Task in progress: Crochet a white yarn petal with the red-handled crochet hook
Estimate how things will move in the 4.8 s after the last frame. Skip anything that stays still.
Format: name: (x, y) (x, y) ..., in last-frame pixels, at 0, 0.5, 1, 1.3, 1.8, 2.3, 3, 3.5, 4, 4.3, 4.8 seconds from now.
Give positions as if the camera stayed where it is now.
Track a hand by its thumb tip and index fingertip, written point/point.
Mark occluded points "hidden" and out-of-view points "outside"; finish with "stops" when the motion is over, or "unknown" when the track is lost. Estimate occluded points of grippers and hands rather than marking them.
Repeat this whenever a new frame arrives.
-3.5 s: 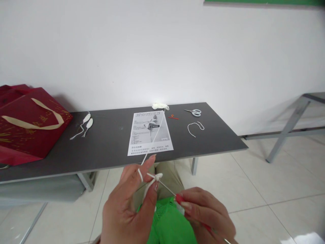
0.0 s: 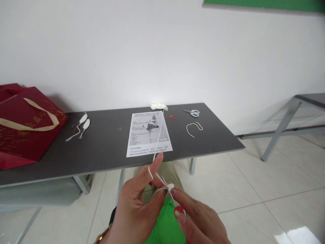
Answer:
red-handled crochet hook: (184, 219) (203, 224) (227, 231) (227, 203) (225, 196) (203, 179) (196, 178) (196, 187) (192, 201) (203, 203) (214, 207)
white crocheted yarn petal: (169, 188) (173, 193) (173, 196) (171, 204) (172, 212) (170, 193) (165, 184) (169, 182) (169, 182) (170, 197) (169, 207)
left hand: (166, 186)/(161, 155) (169, 190)/(166, 160) (172, 195)/(172, 163) (169, 205)/(168, 204) (173, 221)/(181, 180) (171, 192)/(166, 195) (168, 183)/(163, 190) (175, 180)/(168, 155) (171, 181)/(164, 156) (175, 197)/(173, 167) (172, 213)/(178, 176)

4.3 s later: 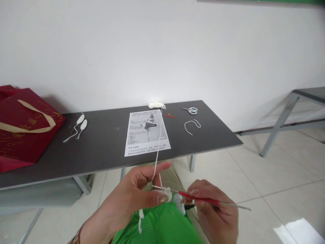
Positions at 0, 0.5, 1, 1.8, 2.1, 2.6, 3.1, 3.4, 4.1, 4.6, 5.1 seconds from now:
red-handled crochet hook: (199, 199) (209, 203) (216, 207) (186, 184) (184, 180) (171, 177) (176, 171) (175, 170) (177, 168) (169, 188) (182, 185)
white crocheted yarn petal: (167, 195) (165, 204) (159, 215) (161, 202) (165, 189) (156, 187) (163, 185) (159, 183) (162, 179) (155, 180) (154, 189)
left hand: (171, 195)/(170, 165) (168, 210)/(174, 173) (162, 226)/(175, 183) (161, 200)/(172, 180) (168, 189)/(171, 171) (147, 186)/(149, 188) (150, 168)/(143, 178) (147, 169)/(159, 171) (164, 174)/(157, 142) (161, 172)/(153, 143) (157, 188)/(163, 150)
right hand: (195, 198)/(193, 193) (212, 206)/(207, 199) (218, 211)/(211, 207) (188, 174)/(187, 181) (185, 173)/(183, 175) (173, 165)/(175, 174) (176, 161)/(179, 170) (176, 161)/(178, 167) (178, 161)/(178, 165) (167, 199)/(162, 192) (181, 188)/(178, 185)

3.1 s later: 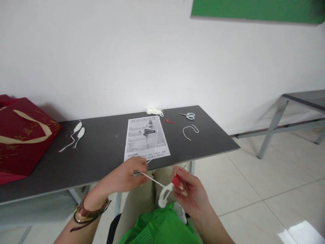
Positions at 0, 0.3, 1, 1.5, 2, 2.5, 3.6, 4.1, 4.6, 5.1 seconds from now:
red-handled crochet hook: (177, 180) (175, 178) (178, 176) (170, 198) (184, 195) (194, 193) (192, 187) (175, 183) (172, 179) (174, 177)
white crocheted yarn petal: (165, 195) (160, 194) (163, 189) (156, 190) (156, 200) (151, 210) (150, 220) (161, 197) (159, 190) (160, 183)
left hand: (151, 178)/(143, 188) (148, 180)/(160, 181) (165, 184)/(157, 150) (162, 182)/(153, 151) (158, 200)/(163, 158) (150, 213)/(163, 162) (153, 226)/(171, 184) (165, 194)/(165, 162) (166, 185)/(161, 156) (162, 180)/(158, 155)
right hand: (176, 170)/(179, 178) (176, 169)/(179, 176) (178, 170)/(178, 174) (169, 210)/(163, 203) (183, 198)/(179, 195) (197, 194)/(193, 192) (193, 184)/(190, 186) (176, 178)/(173, 180) (162, 183)/(166, 179) (164, 177)/(169, 178)

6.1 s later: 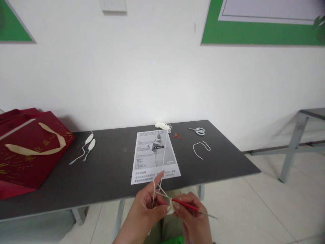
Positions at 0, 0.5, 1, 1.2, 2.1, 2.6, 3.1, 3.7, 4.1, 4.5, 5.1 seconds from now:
red-handled crochet hook: (185, 205) (187, 206) (187, 205) (186, 202) (185, 198) (185, 197) (183, 194) (180, 195) (182, 198) (182, 198) (187, 202)
white crocheted yarn petal: (170, 208) (171, 206) (171, 203) (170, 203) (171, 205) (169, 206) (168, 202) (167, 202) (166, 201) (167, 203) (168, 201)
left hand: (171, 205)/(161, 172) (173, 203)/(161, 173) (172, 198)/(161, 170) (173, 199)/(160, 170) (172, 203)/(164, 170) (169, 204)/(165, 170) (168, 202)/(164, 168) (169, 199)/(164, 167) (167, 199)/(163, 167) (169, 201)/(165, 168) (171, 197)/(165, 168)
right hand: (175, 203)/(179, 202) (175, 203)/(180, 204) (177, 202)/(182, 203) (177, 199)/(180, 199) (186, 197)/(181, 194) (186, 195)/(182, 192) (184, 191)/(179, 189) (172, 198)/(175, 191) (170, 197)/(176, 194) (170, 198)/(174, 195) (174, 197)/(177, 196)

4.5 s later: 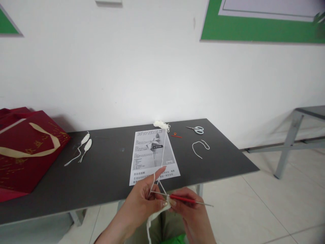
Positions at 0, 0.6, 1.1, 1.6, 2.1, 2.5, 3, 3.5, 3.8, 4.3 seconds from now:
red-handled crochet hook: (182, 199) (187, 203) (188, 203) (191, 205) (195, 214) stops
white crocheted yarn petal: (166, 205) (168, 202) (169, 201) (172, 207) (174, 216) (175, 218) (175, 219) (175, 221) (175, 222) (177, 225)
left hand: (168, 202)/(164, 168) (171, 199)/(164, 168) (172, 197)/(165, 168) (170, 201)/(165, 168) (172, 210)/(166, 172) (173, 212)/(166, 173) (172, 212)/(168, 173) (175, 214)/(170, 174) (175, 215)/(170, 174) (175, 219)/(170, 176)
right hand: (170, 200)/(173, 196) (173, 198)/(177, 197) (174, 199)/(177, 197) (187, 199)/(182, 196) (185, 213)/(184, 203) (184, 217)/(183, 205) (182, 220)/(182, 206) (181, 221)/(181, 208) (181, 222)/(181, 209) (188, 210)/(185, 204)

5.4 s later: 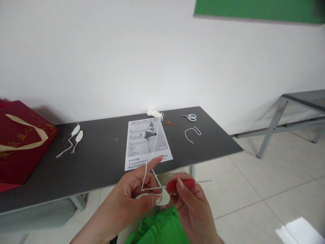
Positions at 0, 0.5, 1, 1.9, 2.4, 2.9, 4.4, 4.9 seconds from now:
red-handled crochet hook: (181, 185) (182, 186) (180, 186) (179, 186) (179, 186) (179, 185) (181, 178) (181, 177)
white crocheted yarn petal: (164, 198) (165, 198) (164, 198) (163, 199) (162, 198) (163, 197) (162, 191) (162, 191)
right hand: (178, 181)/(174, 179) (172, 198)/(172, 182) (172, 199)/(172, 182) (169, 200)/(171, 182) (167, 198)/(171, 181) (167, 196)/(171, 183) (180, 176)/(177, 174) (180, 175)/(178, 173)

